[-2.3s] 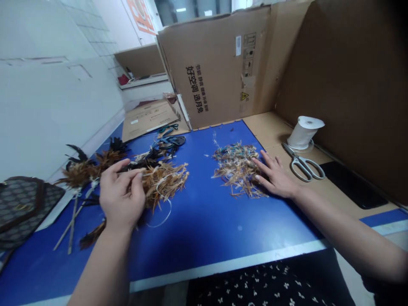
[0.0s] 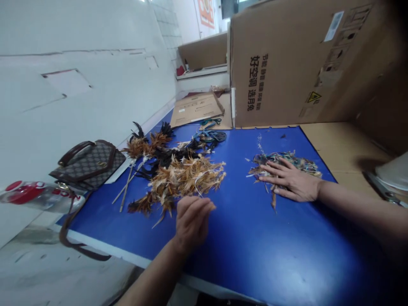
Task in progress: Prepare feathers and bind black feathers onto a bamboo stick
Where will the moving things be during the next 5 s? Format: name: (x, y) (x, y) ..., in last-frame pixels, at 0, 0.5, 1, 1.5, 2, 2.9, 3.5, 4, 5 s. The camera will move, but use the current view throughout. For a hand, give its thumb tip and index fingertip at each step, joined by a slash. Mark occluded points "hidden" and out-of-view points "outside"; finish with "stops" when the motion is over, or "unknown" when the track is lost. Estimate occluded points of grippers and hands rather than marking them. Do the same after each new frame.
pile of loose mixed feather scraps: (284, 170) (281, 158) (278, 146) (278, 146) (278, 146) (278, 146) (281, 139) (271, 140) (271, 140)
white binding string: (200, 184) hidden hidden hidden (198, 188) (253, 247) (258, 230) stops
small bundle of brown feathers: (214, 207) (209, 202) (205, 204) (202, 208) (191, 204) (252, 255) (250, 227) (251, 231) (251, 227)
left hand: (206, 208)/(213, 205) (206, 206)/(210, 199) (202, 205)/(208, 201) (197, 209)/(201, 206) (188, 206)/(191, 203) (245, 251)/(255, 258) (240, 227)/(253, 229) (241, 231)/(253, 233) (242, 228)/(254, 230)

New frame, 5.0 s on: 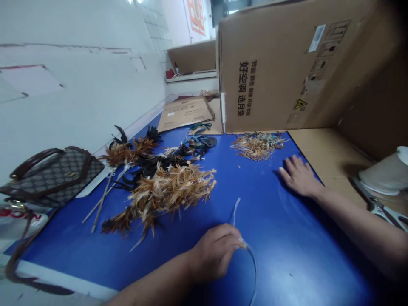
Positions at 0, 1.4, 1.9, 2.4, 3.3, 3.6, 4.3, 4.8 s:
white binding string: (249, 251) (257, 256) (288, 278) (269, 249) (251, 224) (242, 213) (248, 228) (272, 241)
small bundle of brown feathers: (243, 245) (248, 247) (296, 259) (262, 210) (248, 197) (235, 188) (247, 196) (231, 193)
left hand: (233, 247)/(247, 249) (236, 249)/(246, 247) (287, 264)/(287, 260) (257, 215)/(263, 212) (243, 198)/(247, 198) (235, 189)/(237, 191) (244, 198)/(247, 199) (232, 182)/(232, 185)
right hand: (280, 167)/(288, 155) (261, 167)/(254, 179) (261, 207)/(255, 199) (255, 174)/(251, 169) (249, 201)/(239, 184) (253, 180)/(256, 183) (256, 191)/(248, 179) (267, 209)/(265, 212)

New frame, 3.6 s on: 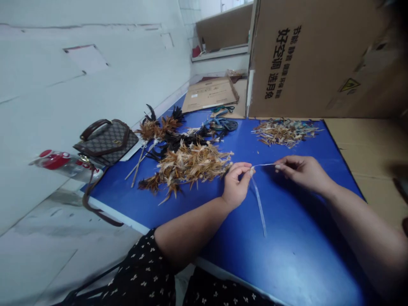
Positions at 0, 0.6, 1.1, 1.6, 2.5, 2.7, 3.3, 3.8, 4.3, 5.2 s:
white binding string: (257, 192) (261, 206) (284, 222) stops
small bundle of brown feathers: (252, 170) (264, 180) (248, 175) (252, 177) stops
left hand: (253, 171)/(254, 174) (260, 181)/(264, 182) (251, 164)/(249, 168) (256, 166)/(254, 172) (257, 166)/(256, 172) (257, 166)/(256, 172) (257, 166)/(257, 173) stops
right hand: (273, 165)/(275, 170) (275, 175)/(268, 164) (283, 194)/(280, 198) (283, 148)/(281, 145) (288, 134)/(292, 130) (292, 133)/(297, 129) (288, 133)/(292, 129) (296, 137)/(300, 134) (275, 149)/(275, 150) (276, 146)/(275, 143)

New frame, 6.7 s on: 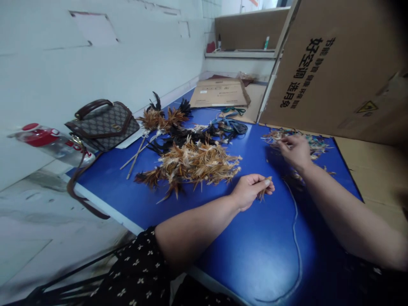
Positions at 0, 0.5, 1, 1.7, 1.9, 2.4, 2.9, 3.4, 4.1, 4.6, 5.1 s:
small bundle of brown feathers: (264, 188) (265, 191) (276, 200) (273, 201) (273, 202) (280, 199) (282, 204) (282, 205) (267, 190) (273, 192) (279, 203)
left hand: (274, 181)/(270, 185) (277, 183)/(271, 186) (283, 193)/(279, 193) (283, 193)/(277, 195) (282, 193)/(275, 194) (288, 198)/(279, 199) (289, 205)/(279, 205) (294, 207)/(280, 208) (273, 182)/(267, 188) (277, 191)/(276, 194) (284, 201)/(279, 201)
right hand: (278, 142)/(278, 144) (318, 170)/(320, 170) (290, 197)/(291, 196) (278, 205)/(277, 205) (276, 207)/(274, 204) (288, 205)/(286, 200) (287, 205)/(285, 204) (287, 209)/(282, 202) (284, 191)/(280, 189) (290, 201)/(291, 203) (283, 206)/(282, 205)

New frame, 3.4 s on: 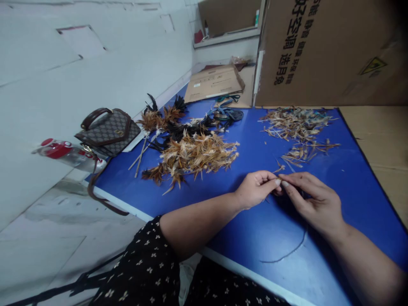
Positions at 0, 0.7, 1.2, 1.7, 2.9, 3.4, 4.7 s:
small bundle of brown feathers: (279, 182) (264, 169) (268, 170) (276, 180) stops
left hand: (290, 181)/(279, 185) (268, 161)/(265, 168) (272, 168)/(272, 172) (281, 177)/(278, 179) (280, 177)/(279, 179) (285, 179)/(279, 180) (285, 179)/(278, 182)
right hand: (284, 184)/(278, 178) (285, 170)/(280, 168) (289, 177)/(290, 179) (281, 183)/(280, 182) (282, 181)/(281, 180) (286, 180)/(286, 181) (284, 185)/(278, 171)

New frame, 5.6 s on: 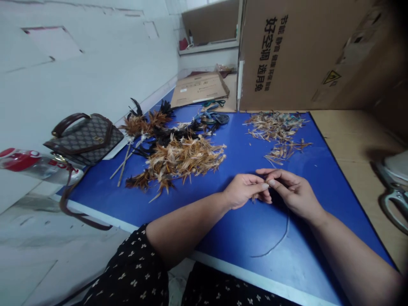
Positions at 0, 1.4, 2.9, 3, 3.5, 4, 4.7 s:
small bundle of brown feathers: (263, 189) (261, 181) (262, 180) (262, 181) (263, 190) (262, 191) (260, 186)
left hand: (274, 185)/(268, 190) (268, 173)/(270, 174) (267, 174)/(268, 178) (265, 173)/(266, 178) (267, 183)/(267, 189) (268, 183)/(268, 188) (269, 177)/(267, 182)
right hand: (268, 180)/(266, 183) (279, 174)/(280, 176) (275, 186)/(274, 185) (276, 187)/(275, 184) (279, 188)/(273, 185) (284, 182)/(278, 176) (288, 181)/(286, 182)

